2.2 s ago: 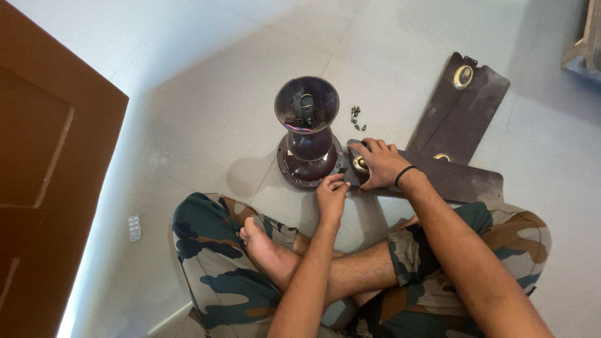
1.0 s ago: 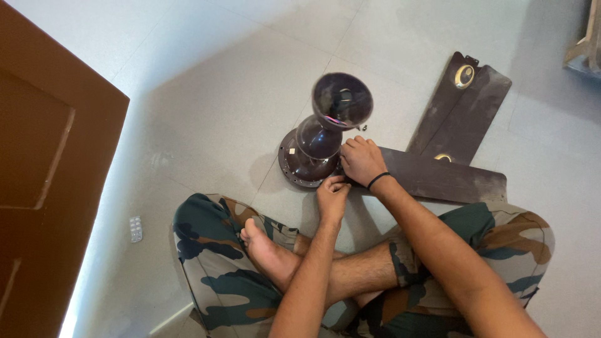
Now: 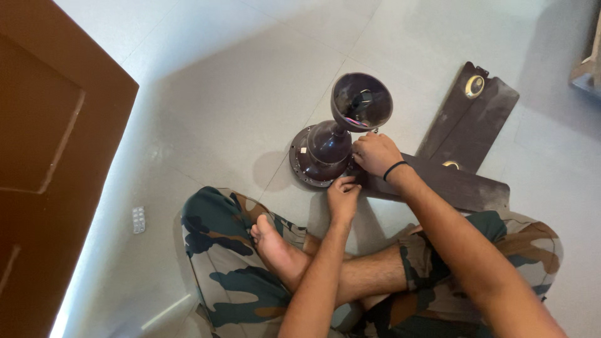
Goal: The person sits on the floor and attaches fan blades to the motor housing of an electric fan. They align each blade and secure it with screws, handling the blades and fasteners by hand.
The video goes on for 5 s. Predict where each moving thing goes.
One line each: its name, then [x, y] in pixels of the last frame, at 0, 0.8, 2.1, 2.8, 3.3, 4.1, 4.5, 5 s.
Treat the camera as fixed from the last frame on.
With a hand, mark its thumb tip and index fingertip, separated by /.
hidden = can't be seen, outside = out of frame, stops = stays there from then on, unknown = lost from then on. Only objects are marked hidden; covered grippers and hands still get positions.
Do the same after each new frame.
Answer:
right hand: [357, 156]/[360, 155] [349, 158]/[350, 154] [379, 194]/[369, 143] [376, 194]/[373, 145] [381, 139]/[381, 129] [368, 126]/[370, 126] [371, 126]/[374, 123] [383, 126]/[383, 122]

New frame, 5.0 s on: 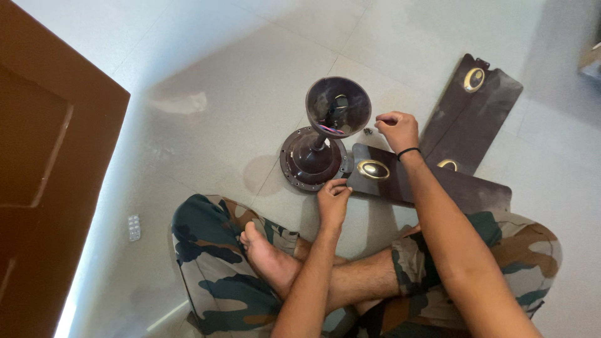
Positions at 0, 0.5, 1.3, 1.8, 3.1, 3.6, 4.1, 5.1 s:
small metal screw: [377, 121] [382, 131] [354, 171] [349, 172] [349, 175] [351, 177] [358, 151] hidden
left hand: [350, 189]/[346, 181] [352, 188]/[347, 180] [355, 181]/[350, 174] [350, 179]/[346, 175] [347, 179]/[346, 175] [347, 180]/[349, 180] [340, 183]/[348, 184] [354, 185]/[359, 189]
right hand: [379, 123]/[379, 118] [385, 133]/[383, 129] [356, 170]/[354, 170] [352, 172]/[352, 173] [353, 173]/[351, 174] [355, 178]/[352, 177] [360, 157]/[360, 152] [349, 166]/[355, 158]

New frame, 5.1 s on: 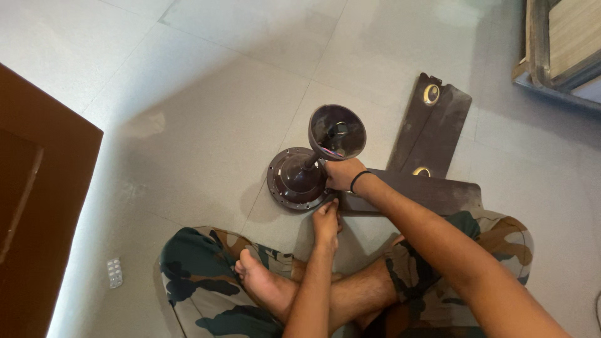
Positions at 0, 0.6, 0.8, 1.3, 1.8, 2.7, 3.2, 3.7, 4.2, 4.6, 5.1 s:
left hand: [336, 200]/[341, 203] [336, 201]/[339, 211] [335, 200]/[340, 206] [336, 198]/[339, 206] [335, 198]/[337, 208] [324, 196]/[332, 200] [323, 196]/[332, 200] [323, 196]/[331, 201] [322, 196]/[330, 199] [314, 197]/[328, 199] [313, 195]/[330, 200]
right hand: [330, 183]/[334, 175] [328, 183]/[325, 167] [329, 183]/[330, 172] [357, 216]/[346, 159] [358, 214]/[344, 164] [355, 215]/[346, 167] [352, 217]/[345, 167] [351, 218]/[346, 168] [350, 214]/[347, 163] [341, 202]/[340, 188] [329, 219]/[324, 209]

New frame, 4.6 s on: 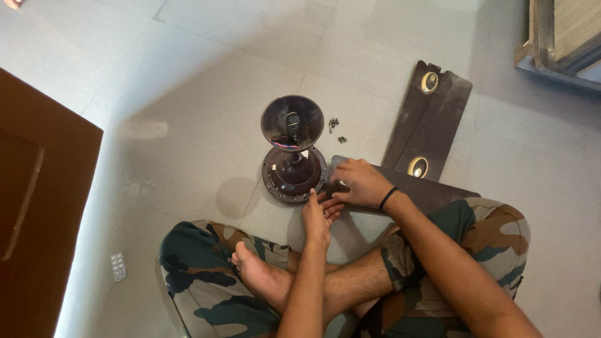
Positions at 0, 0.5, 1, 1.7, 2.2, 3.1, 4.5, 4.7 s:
right hand: [337, 197]/[335, 183] [325, 214]/[320, 204] [325, 214]/[322, 205] [332, 194]/[335, 191] [323, 190]/[324, 186] [328, 193]/[329, 192] stops

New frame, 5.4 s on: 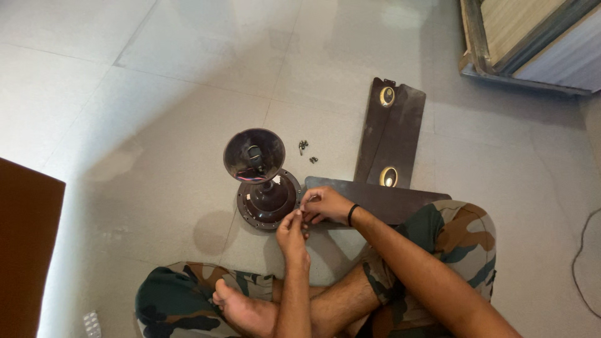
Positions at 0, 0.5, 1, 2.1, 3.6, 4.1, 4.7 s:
small metal screw: [300, 209] [303, 204] [300, 203] [304, 190] [295, 198] [294, 198] hidden
right hand: [303, 207]/[303, 208] [304, 202]/[303, 205] [303, 201]/[302, 209] [308, 195]/[304, 188] [299, 202]/[295, 200] [301, 203]/[296, 202] [296, 204]/[300, 200]

